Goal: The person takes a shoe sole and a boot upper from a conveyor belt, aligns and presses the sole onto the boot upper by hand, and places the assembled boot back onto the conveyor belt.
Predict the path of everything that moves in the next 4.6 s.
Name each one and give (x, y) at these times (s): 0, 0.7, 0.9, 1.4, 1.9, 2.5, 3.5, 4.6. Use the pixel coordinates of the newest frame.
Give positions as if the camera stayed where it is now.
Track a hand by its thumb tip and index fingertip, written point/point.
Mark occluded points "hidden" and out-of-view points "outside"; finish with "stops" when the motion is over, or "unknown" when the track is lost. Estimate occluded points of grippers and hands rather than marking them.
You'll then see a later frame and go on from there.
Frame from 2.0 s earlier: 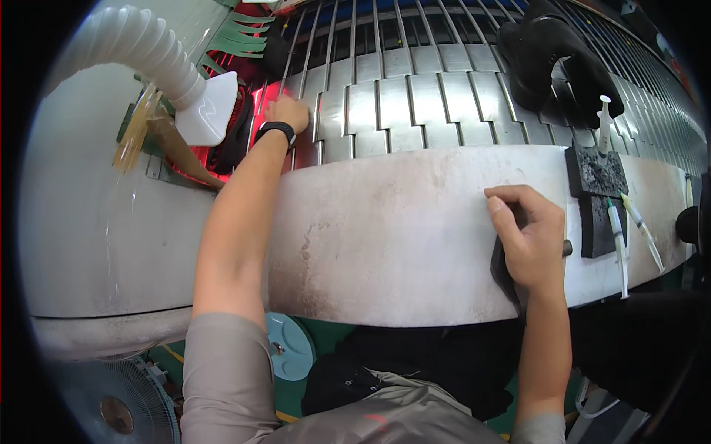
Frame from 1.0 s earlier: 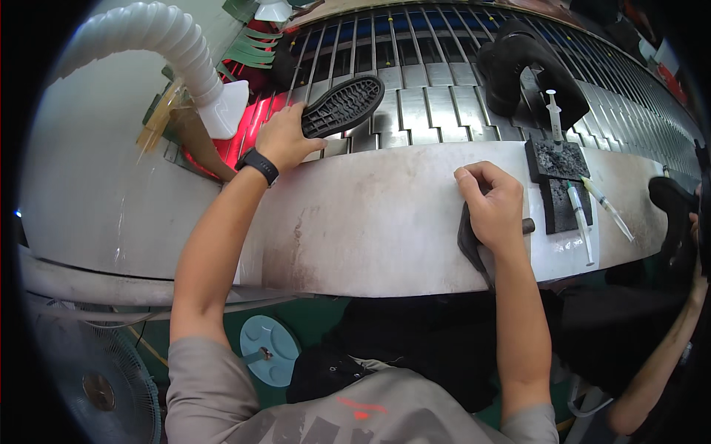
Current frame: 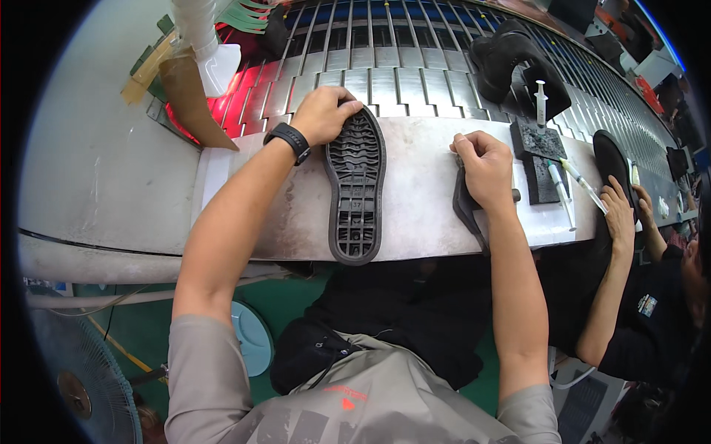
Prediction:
black rubber shoe sole: (355, 183) (345, 90) (341, 91) (344, 200) (352, 213) (342, 176) (353, 188) (353, 188)
dark suede zippered boot upper: (270, 38) (270, 38) (270, 38) (270, 38) (270, 38) (270, 38) (264, 41) (405, 251)
left hand: (358, 99)/(350, 99) (277, 39)/(262, 24) (286, 40)/(256, 29) (341, 212)/(297, 198) (377, 274)/(339, 259) (359, 70)/(325, 82) (270, 31)/(249, 38) (240, 278)/(291, 222)
right hand: (457, 135)/(458, 145) (446, 137)/(448, 144) (445, 138)/(447, 145) (442, 139)/(446, 145) (448, 140)/(450, 146) (451, 135)/(454, 144) (444, 168)/(450, 160) (405, 369)/(402, 314)

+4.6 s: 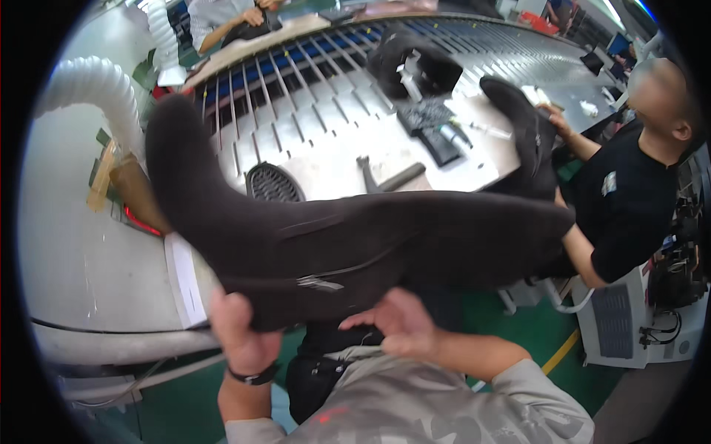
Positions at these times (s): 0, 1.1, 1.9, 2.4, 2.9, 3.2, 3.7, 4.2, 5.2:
black rubber shoe sole: (273, 186) (273, 186) (273, 186) (273, 186) (273, 186) (286, 226) (301, 290) (300, 301) (295, 286)
dark suede zippered boot upper: (322, 244) (396, 263) (404, 269) (407, 296) (399, 285) (401, 281) (405, 278) (408, 277) (352, 334)
left hand: (217, 298)/(238, 253) (357, 277)/(392, 266) (393, 264)/(369, 215) (412, 303)/(397, 261) (389, 261)/(369, 233) (265, 163)/(248, 151) (266, 248)/(275, 236) (235, 268)/(288, 251) (312, 369)/(308, 240)
right hand: (374, 338)/(353, 297) (418, 340)/(430, 299) (422, 283)/(390, 290) (395, 286)/(382, 281) (420, 271)/(389, 288) (411, 260)/(379, 283) (413, 259)/(380, 279) (420, 256)/(382, 280) (376, 306)/(389, 257)

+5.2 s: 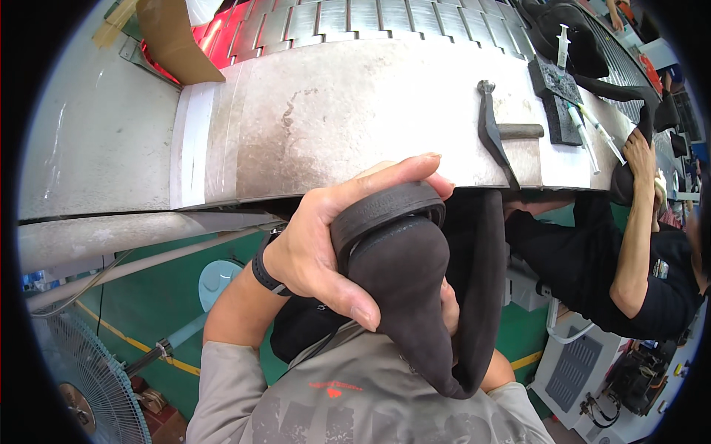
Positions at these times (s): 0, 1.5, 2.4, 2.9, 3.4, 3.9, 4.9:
black rubber shoe sole: (383, 206) (377, 187) (400, 174) (400, 180) (403, 185) (416, 179) (413, 194)
dark suede zippered boot upper: (413, 294) (414, 295) (418, 276) (418, 278) (417, 277) (432, 270) (433, 276)
left hand: (364, 347)/(426, 145) (303, 152)/(406, 124) (343, 130)/(441, 151) (350, 136)/(448, 161) (358, 147)/(447, 167) (406, 227)/(402, 160) (402, 236)/(411, 180)
right hand: (451, 267)/(484, 212) (450, 274)/(393, 281) (452, 261)/(396, 265) (455, 265)/(397, 270) (452, 262)/(396, 269) (456, 261)/(403, 269) (416, 266)/(413, 249)

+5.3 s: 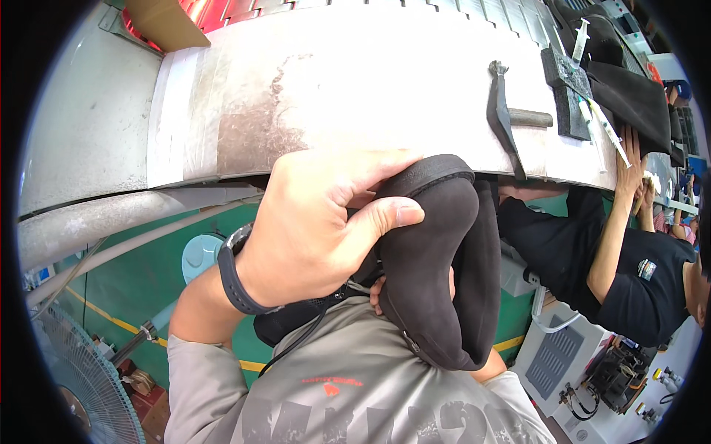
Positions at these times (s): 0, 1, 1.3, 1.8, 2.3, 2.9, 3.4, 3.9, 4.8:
black rubber shoe sole: (420, 174) (467, 160) (479, 173) (486, 179) (489, 174) (504, 102) (543, 78) (500, 3) outside
dark suede zippered boot upper: (431, 266) (440, 276) (490, 266) (485, 270) (483, 275) (489, 225) (461, 151) (435, 38) (445, 28)
left hand: (405, 209)/(417, 159) (438, 216)/(464, 133) (470, 239)/(482, 120) (456, 231)/(479, 164) (451, 237)/(475, 180) (508, 284)/(475, 53) (495, 185)/outside (471, 73)/outside (469, 75)/outside
right hand: (407, 262)/(417, 219) (414, 253)/(412, 221) (451, 260)/(412, 268) (448, 263)/(410, 294) (453, 262)/(410, 284) (541, 249)/(514, 214) (469, 184)/(506, 156) (510, 93)/(539, 66) outside

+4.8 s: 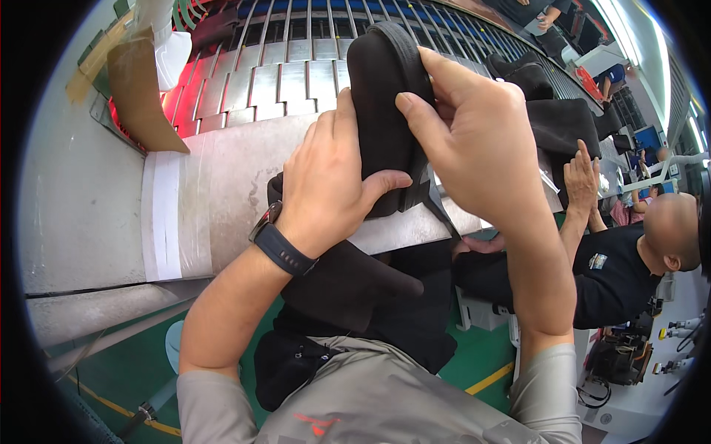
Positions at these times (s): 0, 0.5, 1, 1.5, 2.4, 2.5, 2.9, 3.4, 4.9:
black rubber shoe sole: (411, 89) (393, 110) (386, 111) (400, 111) (421, 130) (428, 128) (457, 119) (448, 139) (396, 172)
dark suede zippered boot upper: (375, 150) (356, 146) (352, 145) (362, 143) (384, 129) (387, 131) (411, 131) (403, 133) (329, 183)
left hand: (398, 175)/(346, 87) (371, 165)/(341, 85) (367, 162)/(335, 85) (371, 172)/(330, 89) (384, 177)/(344, 88) (388, 188)/(349, 99) (394, 203)/(366, 104) (392, 202)/(356, 102) (382, 130)/(339, 67)
right hand: (404, 102)/(418, 57) (380, 140)/(400, 98) (381, 134)/(383, 105) (400, 89)/(404, 95) (397, 46)/(428, 84) (408, 50)/(434, 94) (436, 24)/(458, 89) (396, 29)/(448, 80) (418, 175)/(380, 160)

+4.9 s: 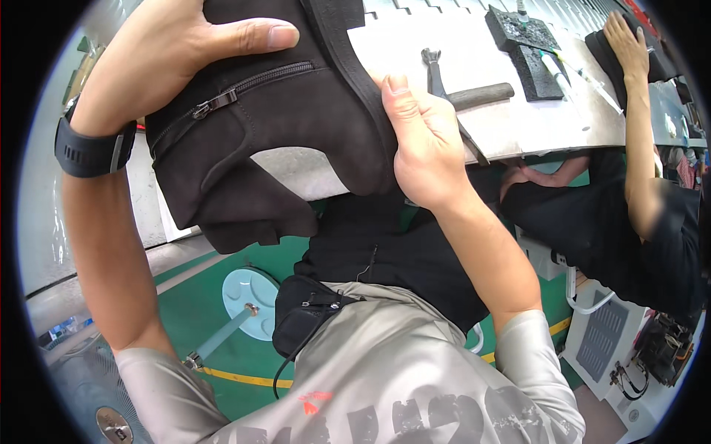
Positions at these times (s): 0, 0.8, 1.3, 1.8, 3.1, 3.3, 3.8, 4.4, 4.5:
black rubber shoe sole: (358, 78) (358, 60) (347, 51) (349, 53) (358, 60) (361, 58) (354, 65) (348, 58) (348, 56)
left hand: (296, 29)/outside (273, 60)/outside (277, 67)/outside (256, 82)/(221, 15) unknown
right hand: (391, 75)/(350, 70) outside outside outside (375, 82)/(354, 80) (362, 91)/(370, 72) outside outside outside

